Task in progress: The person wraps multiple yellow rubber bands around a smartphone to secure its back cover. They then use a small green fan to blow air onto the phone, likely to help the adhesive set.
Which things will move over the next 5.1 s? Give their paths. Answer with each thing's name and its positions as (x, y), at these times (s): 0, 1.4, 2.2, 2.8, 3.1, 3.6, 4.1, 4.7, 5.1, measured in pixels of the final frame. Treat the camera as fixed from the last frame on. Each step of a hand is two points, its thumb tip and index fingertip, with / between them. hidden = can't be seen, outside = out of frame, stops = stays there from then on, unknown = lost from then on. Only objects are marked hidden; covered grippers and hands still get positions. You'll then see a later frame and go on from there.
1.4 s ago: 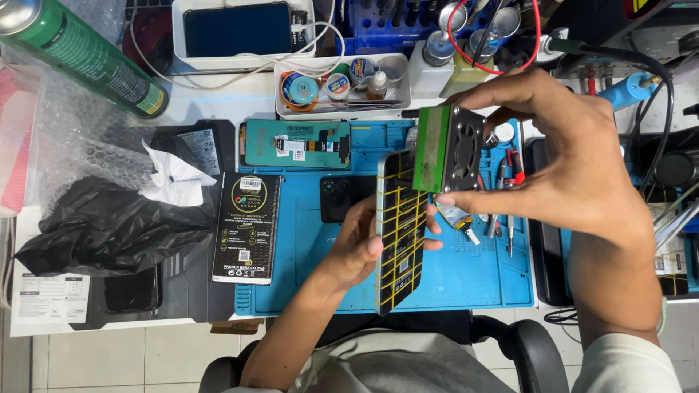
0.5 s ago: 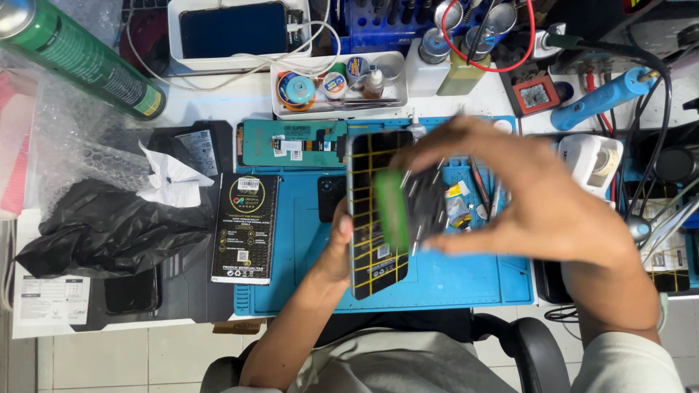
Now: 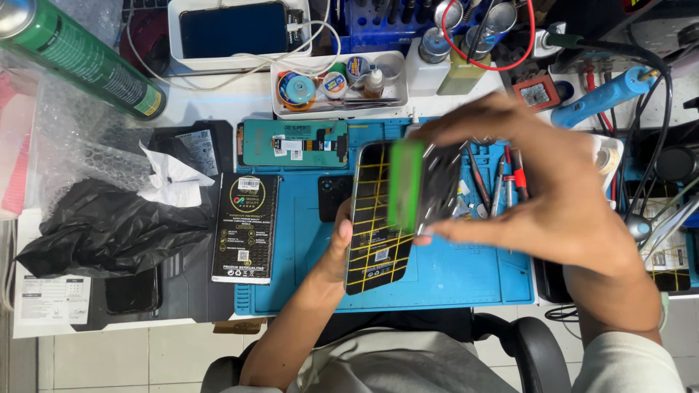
smartphone wrapped in yellow rubber bands: (381, 217) (368, 195) (368, 191) (362, 240) (367, 244) (364, 253) (367, 253) (369, 253) (364, 258)
small green and black fan: (425, 187) (412, 280) (412, 279) (375, 322) (415, 235) (395, 218) (374, 306) (376, 328) (405, 219)
left hand: (340, 224)/(407, 196) (333, 215)/(392, 176) (331, 199)/(396, 174) (333, 230)/(380, 222) (340, 232)/(382, 232) (340, 243)/(381, 248) (340, 242)/(383, 244) (341, 245)/(378, 246) (340, 249)/(384, 248)
right hand: (430, 236)/(439, 145) (452, 310)/(398, 245) (443, 305)/(403, 237) (374, 349)/(374, 286) (389, 268)/(421, 215) (375, 244)/(410, 190) (371, 326)/(375, 267) (377, 353)/(374, 285) (384, 259)/(418, 199)

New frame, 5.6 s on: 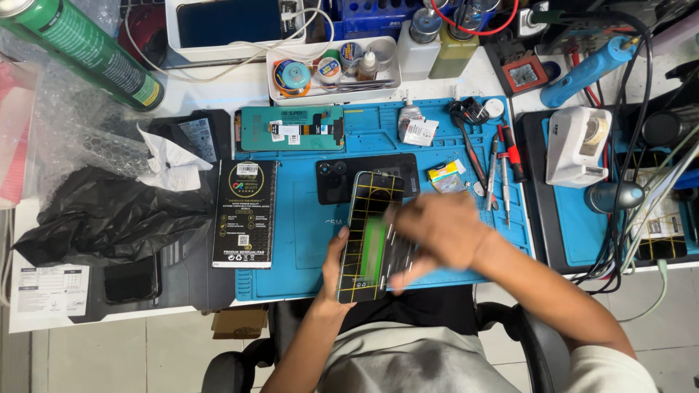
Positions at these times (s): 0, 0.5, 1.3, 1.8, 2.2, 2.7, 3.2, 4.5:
smartphone wrapped in yellow rubber bands: (370, 237) (370, 237) (373, 235) (369, 236) (367, 234) (368, 233) (371, 236) (448, 235)
small green and black fan: (388, 253) (363, 322) (373, 296) (414, 182) (405, 274) (390, 204) (412, 240) (501, 311)
left hand: (343, 224)/(387, 228) (342, 230)/(386, 227) (343, 230)/(382, 232) (341, 227)/(389, 222) (338, 224)/(383, 214) (340, 223)/(386, 227) (342, 222)/(382, 216) (424, 218)/(473, 216)
right hand: (391, 288)/(391, 218) (372, 344)/(360, 280) (373, 318)/(371, 251) (399, 209)/(427, 154) (403, 307)/(406, 239) (382, 238)/(405, 173) (404, 272)/(413, 206) (481, 350)/(524, 273)

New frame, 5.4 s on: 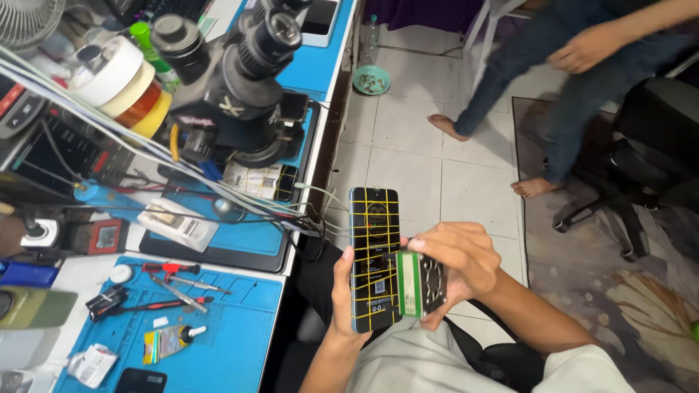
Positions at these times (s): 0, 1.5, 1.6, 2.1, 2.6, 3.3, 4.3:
smartphone wrapped in yellow rubber bands: (376, 259) (217, 350) (193, 388) outside outside outside outside
small green and black fan: (421, 283) (227, 388) outside outside outside outside outside
left hand: (347, 246)/(394, 236) (179, 371)/(208, 331) outside/(182, 363) outside outside outside outside
right hand: (410, 320)/(420, 238) outside/(190, 359) outside/(160, 378) outside outside outside outside

